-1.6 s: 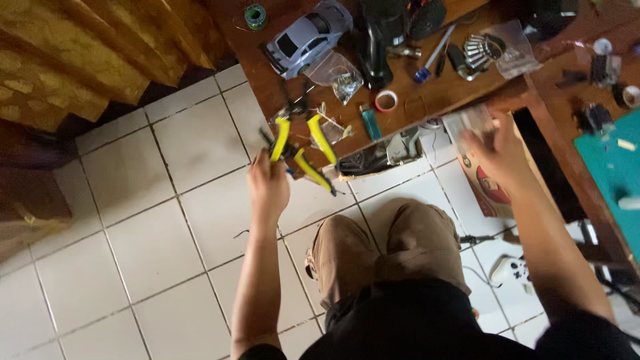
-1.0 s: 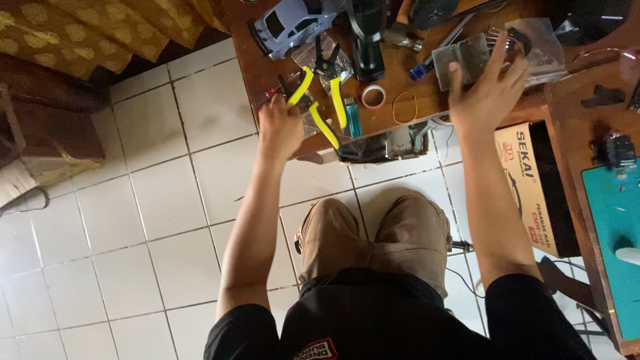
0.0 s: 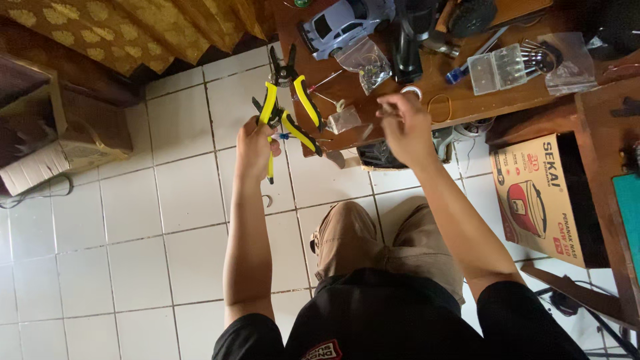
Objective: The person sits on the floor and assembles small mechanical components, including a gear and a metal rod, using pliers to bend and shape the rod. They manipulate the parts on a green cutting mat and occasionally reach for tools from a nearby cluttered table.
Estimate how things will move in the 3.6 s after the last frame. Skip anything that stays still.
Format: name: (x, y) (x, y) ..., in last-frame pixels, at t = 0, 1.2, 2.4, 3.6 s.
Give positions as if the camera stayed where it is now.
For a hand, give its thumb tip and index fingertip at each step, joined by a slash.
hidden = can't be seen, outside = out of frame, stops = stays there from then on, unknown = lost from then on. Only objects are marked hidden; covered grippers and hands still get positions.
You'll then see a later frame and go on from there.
yellow-handled pliers bunch: (284, 110) (355, 84) (376, 117) (376, 117)
gear on a metal rod: (380, 118) (521, 235) outside hidden
gear on a metal rod: hidden (541, 253) outside outside
small brown tape roll: hidden (476, 345) (476, 345) (504, 344)
left hand: (269, 128)/(271, 129) (327, 91)/(327, 94) (370, 169)/(366, 154) (375, 248)/(375, 235)
right hand: (389, 115)/(381, 103) (514, 248)/(533, 230) outside (508, 340)/(526, 341)

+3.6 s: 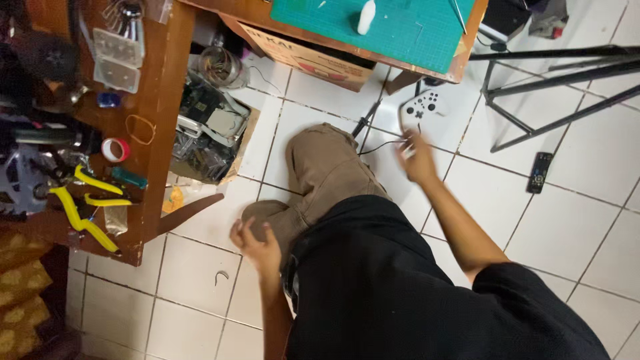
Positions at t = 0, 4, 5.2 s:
small brown tape roll: (406, 150) outside outside
left hand: (266, 224)/(254, 219) outside outside
right hand: (396, 147)/(402, 133) (458, 16)/outside (460, 7)/outside

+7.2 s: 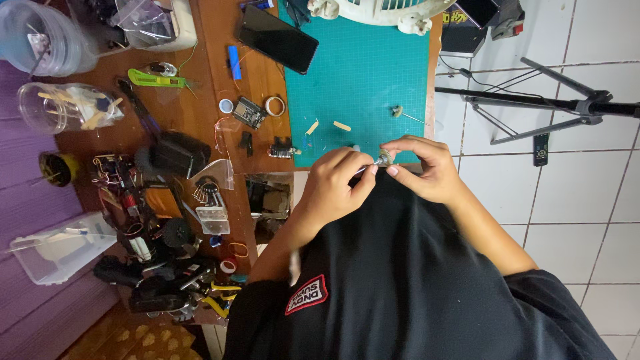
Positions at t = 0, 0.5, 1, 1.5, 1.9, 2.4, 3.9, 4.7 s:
gear on a metal rod: (382, 160) (381, 162) (384, 171) (385, 189) (389, 194) (389, 196) (387, 185) (382, 198)
left hand: (374, 166)/(368, 164) (375, 167)/(367, 165) (383, 178)/(378, 176) (386, 197)/(379, 189) (390, 200)/(382, 188) (392, 201)/(383, 195) (386, 188)/(380, 182) (376, 203)/(375, 199)
right hand: (388, 166)/(383, 146) (390, 166)/(385, 152) (394, 173)/(384, 163) (398, 195)/(383, 177) (401, 205)/(386, 181) (398, 209)/(387, 186) (397, 199)/(389, 174) (387, 207)/(385, 188)

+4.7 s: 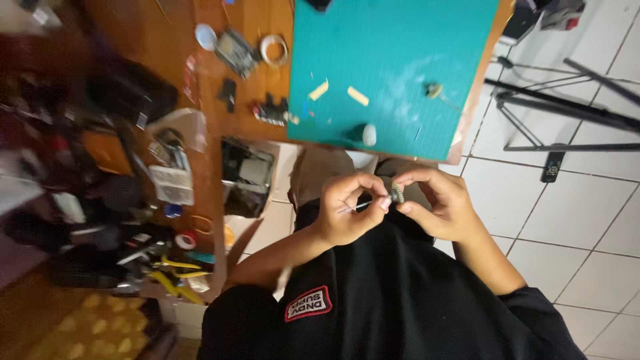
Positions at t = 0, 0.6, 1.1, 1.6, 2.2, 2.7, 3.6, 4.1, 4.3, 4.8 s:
gear on a metal rod: (394, 195) (388, 257) (391, 265) (384, 257) (386, 237) (384, 238) (395, 255) (403, 268) (402, 268) (398, 246)
left hand: (385, 200)/(383, 194) (384, 264)/(383, 261) (387, 273)/(386, 272) (383, 262)/(382, 264) (363, 231)/(363, 226) (367, 240)/(366, 234) (371, 260)/(368, 258) (377, 275)/(372, 273) (375, 278)/(369, 275) (367, 246)/(364, 249)
right hand: (398, 206)/(398, 181) (397, 253)/(389, 237) (397, 257)/(385, 246) (390, 252)/(382, 242) (384, 242)/(391, 231) (386, 241)/(387, 232) (396, 255)/(398, 251) (407, 265)/(407, 264) (407, 268)/(406, 265) (402, 250)/(402, 245)

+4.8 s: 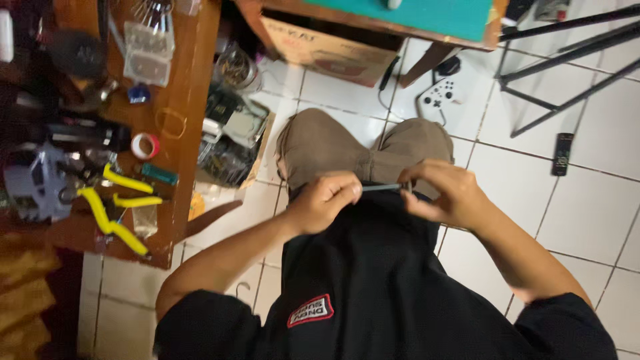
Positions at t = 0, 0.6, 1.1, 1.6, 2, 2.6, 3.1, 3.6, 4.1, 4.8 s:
gear on a metal rod: (399, 186) (391, 166) (375, 182) (380, 195) (395, 190) (400, 165) (405, 149) (422, 143) (419, 137) (398, 125)
small white glue bottle: (394, 3) (394, 3) (394, 3) (394, 3) (394, 3) (394, 3) (394, 3) (394, 3) (265, 21) (205, 1)
left hand: (355, 188)/(350, 199) (249, 168)/(244, 172) (349, 194)/(343, 187) (348, 199)/(340, 213) (365, 203)/(359, 206) (361, 182)/(354, 197) (380, 179)/(380, 194) (396, 20)/outside (274, 30)/(264, 34) (221, 11)/(208, 10)
right hand: (405, 193)/(406, 180) (393, 173)/(392, 162) (379, 186)/(377, 175) (388, 203)/(385, 189) (401, 187)/(400, 185) (396, 177)/(392, 154) (407, 157)/(400, 136) (422, 152)/(420, 126) (420, 146)/(415, 120) (401, 128)/(391, 125)

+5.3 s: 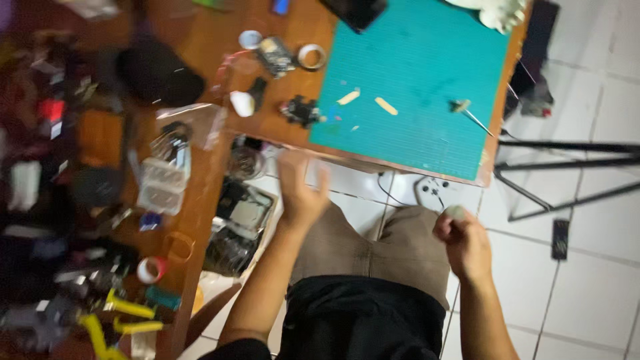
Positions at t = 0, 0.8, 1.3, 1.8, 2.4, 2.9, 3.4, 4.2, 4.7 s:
gear on a metal rod: (455, 213) (476, 154) (482, 153) (481, 154) (482, 155) (474, 155) (624, 235) (630, 193) (628, 198)
short wooden stick: (386, 106) (362, 91) (336, 51) stops
left hand: (324, 167)/(313, 156) (405, 159)/(396, 114) (414, 130)/(402, 86) (368, 86)/(332, 54) (401, 116)/(397, 76) (393, 110)/(375, 66) (388, 210)/(385, 185) (337, 266)/(333, 252) (331, 280)/(323, 263)
right hand: (461, 218)/(451, 223) (441, 156)/(464, 147) (459, 155)/(468, 155) (459, 156)/(469, 156) (459, 154)/(469, 154) (453, 156)/(461, 151) (592, 210)/(618, 212) (617, 172)/(615, 178) (628, 166)/(625, 175)

